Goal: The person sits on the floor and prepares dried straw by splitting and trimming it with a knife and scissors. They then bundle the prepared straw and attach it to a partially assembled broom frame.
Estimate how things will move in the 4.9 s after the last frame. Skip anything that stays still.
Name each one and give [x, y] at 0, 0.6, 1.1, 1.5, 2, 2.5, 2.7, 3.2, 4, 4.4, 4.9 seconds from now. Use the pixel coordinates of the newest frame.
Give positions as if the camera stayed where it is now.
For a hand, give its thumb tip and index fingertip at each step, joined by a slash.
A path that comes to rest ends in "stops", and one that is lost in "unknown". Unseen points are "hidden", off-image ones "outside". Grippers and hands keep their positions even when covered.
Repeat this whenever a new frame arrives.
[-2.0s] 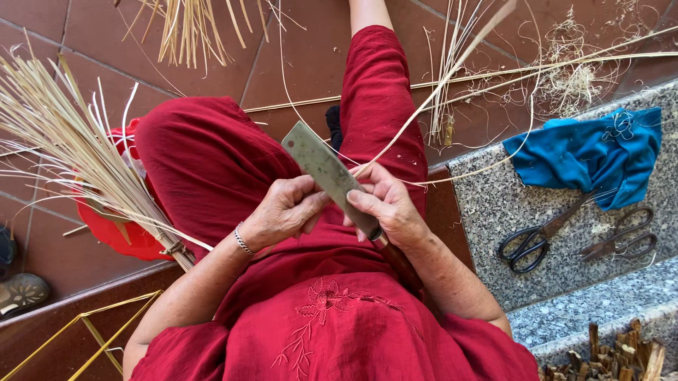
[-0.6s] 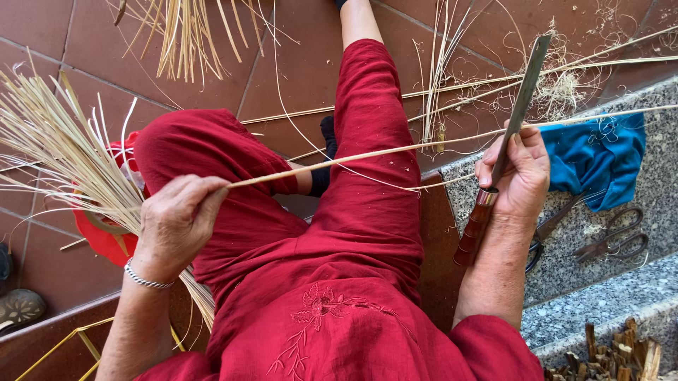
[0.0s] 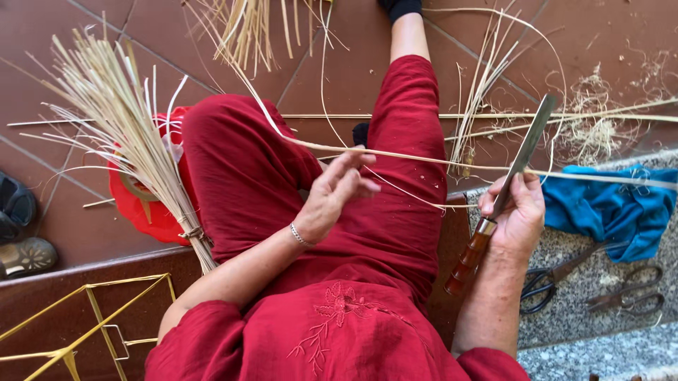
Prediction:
cleaver knife with wooden handle: [501, 201] [435, 250] [407, 205] [405, 199] [505, 168] [412, 210] [423, 207] [460, 188] [549, 175] [599, 183] [592, 222]
long thin straw strip: [408, 158] [320, 108] [391, 100] [408, 117] [421, 153] [440, 164] [394, 186] [396, 183] [388, 158] [302, 157] [230, 180]
left hand: [354, 176]/[363, 154] [350, 131]/[356, 117] [385, 184]/[394, 181] [389, 192]/[396, 192] [392, 189]/[403, 187] [377, 192]/[391, 186] [369, 198]/[382, 194] [335, 205]/[343, 207] [263, 178]/[272, 183] [246, 172]/[256, 173] [200, 173]/[205, 163]
right hand: [522, 176]/[517, 173] [438, 231]/[418, 214] [415, 205]/[433, 140] [408, 197]/[414, 144] [507, 155]/[539, 116] [417, 199]/[412, 178] [428, 193]/[425, 174] [474, 177]/[476, 157] [574, 153]/[573, 131] [644, 149]/[636, 132] [627, 200]/[610, 184]

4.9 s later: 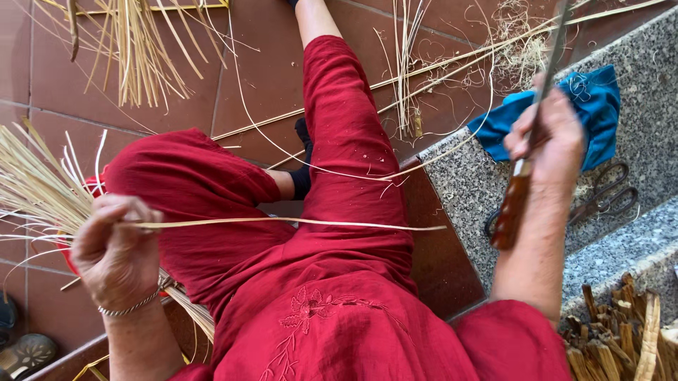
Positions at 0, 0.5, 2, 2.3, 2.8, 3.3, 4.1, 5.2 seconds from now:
cleaver knife with wooden handle: [532, 132] [448, 197] [354, 174] [367, 171] [396, 150] [413, 147] [369, 166] [394, 156]
long thin straw strip: [159, 224] [131, 242] [325, 161] [322, 162] [324, 154] [320, 144] [341, 141] [343, 144]
left hand: [123, 229]/[124, 217] [141, 250]/[144, 243] [322, 167]/[318, 162] [303, 177]/[301, 174] [273, 181]/[270, 176] [256, 170]/[251, 165] [337, 149]/[339, 141] [314, 165]/[315, 162]
right hand: [555, 100]/[537, 90] [449, 167]/[429, 154] [351, 159]/[349, 147] [367, 149]/[364, 137] [398, 135]/[398, 124] [420, 125]/[422, 115] [372, 150]/[371, 132] [397, 135]/[394, 116]

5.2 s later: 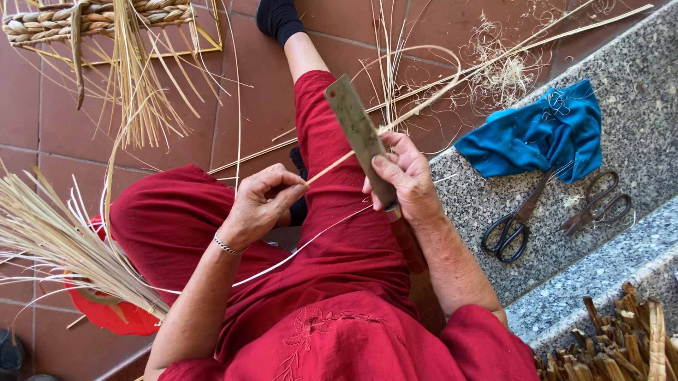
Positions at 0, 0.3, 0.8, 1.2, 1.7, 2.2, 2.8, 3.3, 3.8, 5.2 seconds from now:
cleaver knife with wooden handle: [378, 178] [351, 205] [389, 169] [513, 145] [441, 178] [349, 197] [327, 193] [327, 175] [356, 153] [385, 167]
long thin straw strip: [328, 169] [315, 179] [333, 171] [318, 162] [322, 162] [308, 189] [296, 186] [280, 195] [298, 190] [330, 177]
left hand: [302, 191]/[303, 188] [308, 188]/[308, 181] [305, 190]/[304, 183] [284, 184]/[285, 178] [250, 177]/[255, 170] [312, 188]/[306, 160] [295, 193]/[290, 190] [252, 231]/[250, 228] [279, 207]/[279, 192] [291, 201]/[299, 194]
right hand: [378, 158]/[375, 140] [351, 192]/[355, 162] [392, 158]/[400, 124] [536, 120]/[544, 94] [456, 144]/[430, 116] [350, 179]/[339, 150] [327, 180]/[322, 162] [325, 153]/[318, 141] [360, 148]/[365, 128] [389, 154]/[392, 140]

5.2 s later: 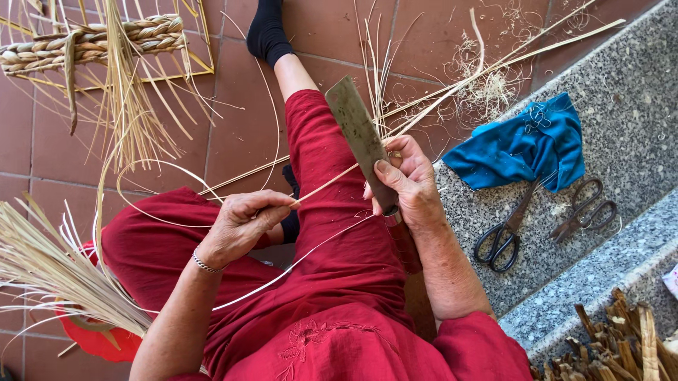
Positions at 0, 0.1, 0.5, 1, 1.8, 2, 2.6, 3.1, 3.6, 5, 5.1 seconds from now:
cleaver knife with wooden handle: [376, 175] [377, 174] [410, 158] [420, 162] [448, 149] [414, 166] [405, 175] [403, 184] [429, 168] [504, 150] [503, 159]
long thin straw strip: [323, 186] [323, 187] [327, 181] [331, 177] [341, 175] [294, 171] [376, 174] [366, 175] [358, 182] [307, 166] [310, 166]
left hand: [286, 211]/[294, 203] [282, 213]/[291, 206] [261, 213]/[272, 206] [259, 212]/[270, 203] [311, 204]/[315, 171] [368, 188]/[369, 155] [346, 187]/[373, 165] [342, 189]/[353, 183] [317, 201]/[329, 204] [275, 192]/[286, 189] [283, 180]/[293, 181]
right hand: [379, 162]/[382, 148] [383, 160]/[386, 146] [415, 145]/[420, 132] [426, 145]/[430, 132] [457, 136]/[465, 125] [428, 154]/[430, 141] [410, 161]/[412, 147] [409, 168]/[409, 151] [432, 153]/[433, 140] [513, 126]/[505, 125] [511, 133]/[504, 132]

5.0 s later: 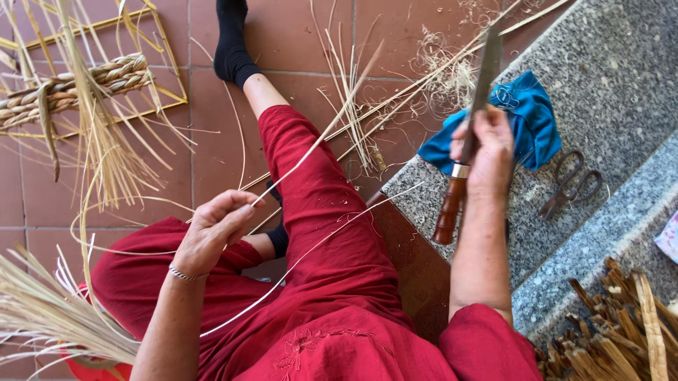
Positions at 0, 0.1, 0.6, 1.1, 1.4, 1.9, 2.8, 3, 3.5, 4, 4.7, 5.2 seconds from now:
cleaver knife with wooden handle: [469, 138] [469, 146] [331, 208] [351, 190] [369, 177] [396, 163] [399, 166] [434, 153] [470, 174] [460, 181] stops
long thin straw strip: [281, 180] [283, 179] [298, 200] [325, 194] [325, 193] [331, 192] [338, 196] [337, 193] [297, 185] [302, 192] [266, 175] [284, 199]
left hand: [252, 209]/[263, 205] [257, 197]/[269, 197] [309, 188]/[320, 198] [309, 203]/[318, 211] [300, 210]/[308, 219] [292, 215]/[301, 224] [304, 219]/[313, 228] [294, 219]/[304, 227] [277, 202]/[288, 203] [282, 208]/[293, 210] [246, 204]/[255, 199] [271, 217]/[276, 212]
right hand: [474, 113]/[467, 113] [472, 120]/[466, 121] [335, 197]/[326, 174] [352, 182]/[347, 170] [376, 165]/[374, 154] [404, 155]/[401, 140] [407, 152]/[402, 146] [435, 139]/[428, 137] [478, 156]/[480, 150] [457, 152]/[467, 146] [448, 125]/[454, 106] [402, 196]/[397, 205]

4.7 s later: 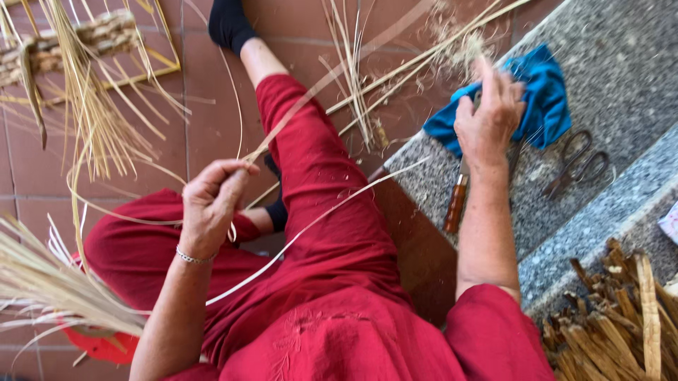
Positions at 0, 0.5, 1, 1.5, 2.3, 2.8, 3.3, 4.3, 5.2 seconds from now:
long thin straw strip: [265, 145] [283, 171] [330, 187] [336, 188] [299, 183] [213, 211] [460, 8] [301, 115] [285, 71]
left hand: [243, 175]/[253, 170] [270, 189]/[275, 185] [302, 204]/[309, 202] [307, 208]/[314, 201] [288, 194]/[291, 189] [290, 215]/[293, 196] [236, 197]/[235, 187] [261, 207]/[277, 206] [270, 175]/[274, 170]
right hand: [460, 96]/[468, 75] [406, 172]/[400, 182] [410, 137]/[401, 123] [431, 121]/[419, 113] [449, 144]/[451, 148] [362, 202]/[349, 202] outside [333, 28]/[324, 15] [277, 130]/[272, 127]

